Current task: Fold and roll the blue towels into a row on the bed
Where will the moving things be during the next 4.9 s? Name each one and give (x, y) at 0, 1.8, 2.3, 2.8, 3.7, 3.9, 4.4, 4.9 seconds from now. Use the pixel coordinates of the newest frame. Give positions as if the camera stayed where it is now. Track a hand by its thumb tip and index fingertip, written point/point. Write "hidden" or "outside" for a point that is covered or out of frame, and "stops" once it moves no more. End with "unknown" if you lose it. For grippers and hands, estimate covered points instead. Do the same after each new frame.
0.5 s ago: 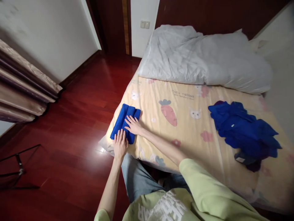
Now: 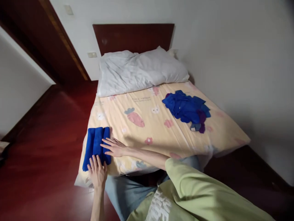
blue towel with white tag: hidden (192, 104) (190, 107) (188, 113) (179, 155) (182, 169) (166, 167) (163, 161)
right hand: (105, 153)/(100, 146) (210, 106)/(206, 105) (193, 119)/(194, 118) unknown

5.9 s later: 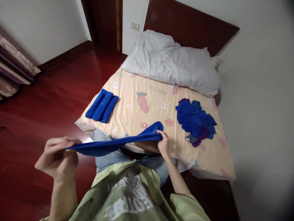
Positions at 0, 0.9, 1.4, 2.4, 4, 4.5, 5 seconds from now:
blue towel with white tag: (122, 142) (117, 143) (117, 144) (140, 139) (148, 132) (147, 128) (146, 126)
right hand: (161, 140)/(157, 132) (178, 143)/(176, 140) (196, 140)/(197, 142) (218, 147)/(218, 147) (198, 133)/(197, 134) (183, 124)/(183, 125) unknown

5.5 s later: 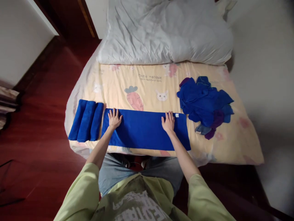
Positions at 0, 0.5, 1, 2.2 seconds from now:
left hand: (122, 115)/(117, 109) (119, 114)/(110, 108) (117, 117)/(110, 111) unknown
right hand: (164, 117)/(167, 112) (173, 116)/(180, 114) (176, 119)/(182, 116) (183, 144)/(189, 139)

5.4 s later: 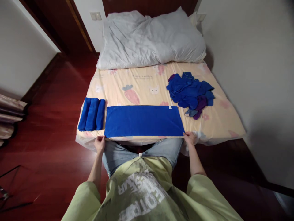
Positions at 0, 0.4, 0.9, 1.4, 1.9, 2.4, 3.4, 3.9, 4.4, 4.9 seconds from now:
blue towel with white tag: (144, 121) (144, 121) (143, 121) (143, 120) (143, 120) (142, 120) (130, 105) (124, 88) (136, 102) (138, 93)
left hand: (104, 136)/(103, 137) (121, 127)/(116, 121) (119, 128)/(114, 122) (139, 152)/(139, 148) (145, 135)/(144, 136) (144, 131)/(143, 137) (101, 100)/(97, 97) (81, 68)/(73, 61) (92, 84)/(89, 81) (114, 66)/(111, 67)
right hand: (184, 131)/(185, 132) (168, 122)/(172, 117) (166, 124)/(170, 120) (165, 118)/(165, 113) (144, 106)/(142, 105) (141, 105)/(141, 106) (153, 80)/(151, 80) (157, 68)/(159, 66) (177, 78)/(178, 75) (166, 63)/(169, 66)

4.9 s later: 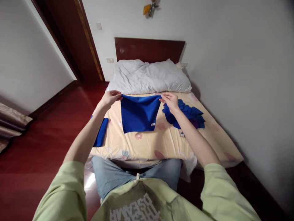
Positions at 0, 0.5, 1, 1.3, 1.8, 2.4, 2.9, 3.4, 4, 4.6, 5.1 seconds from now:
blue towel with white tag: (139, 113) (138, 121) (138, 133) (138, 137) (138, 140) (138, 141) (138, 142) (138, 142) (138, 142) (138, 136) (138, 133)
left hand: (123, 94)/(121, 94) (123, 129)/(121, 130) (123, 146)/(122, 147) (122, 151)/(121, 152) (119, 146)/(119, 147) (126, 125)/(128, 124) (125, 125)/(126, 125) (125, 122)/(126, 123) (127, 124)/(127, 124) (127, 118)/(127, 118) (135, 124)/(135, 120)
right hand: (159, 93)/(162, 95) (156, 131)/(156, 131) (153, 144)/(154, 146) (155, 151)/(156, 153) (157, 147)/(157, 148) (149, 125)/(147, 124) (150, 126)/(148, 126) (150, 125)/(149, 126) (148, 126)/(148, 126) (150, 120)/(150, 119) (140, 123)/(140, 119)

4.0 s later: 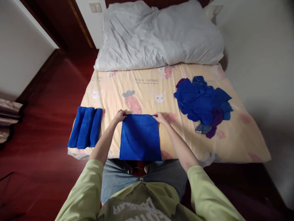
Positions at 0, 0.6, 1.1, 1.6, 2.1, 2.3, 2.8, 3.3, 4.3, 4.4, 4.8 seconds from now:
blue towel with white tag: (140, 136) (140, 129) (141, 126) (140, 126) (140, 126) (140, 126) (140, 126) (141, 130) stops
left hand: (126, 116)/(126, 115) (125, 109)/(126, 108) (137, 117)/(136, 111) (132, 136)/(131, 127) (129, 149)/(129, 139) (125, 154)/(127, 145) (128, 153)/(129, 141) (120, 151)/(125, 148) (121, 146)/(122, 144) (121, 144)/(122, 143) (121, 143)/(122, 142)
right hand: (153, 117)/(152, 116) (155, 109)/(155, 108) (143, 115)/(142, 109) (150, 134)/(151, 125) (152, 150)/(150, 140) (155, 151)/(152, 143) (159, 147)/(153, 142) (162, 151)/(156, 147) (162, 148)/(160, 147) (161, 146)/(160, 147) (161, 144)/(160, 145)

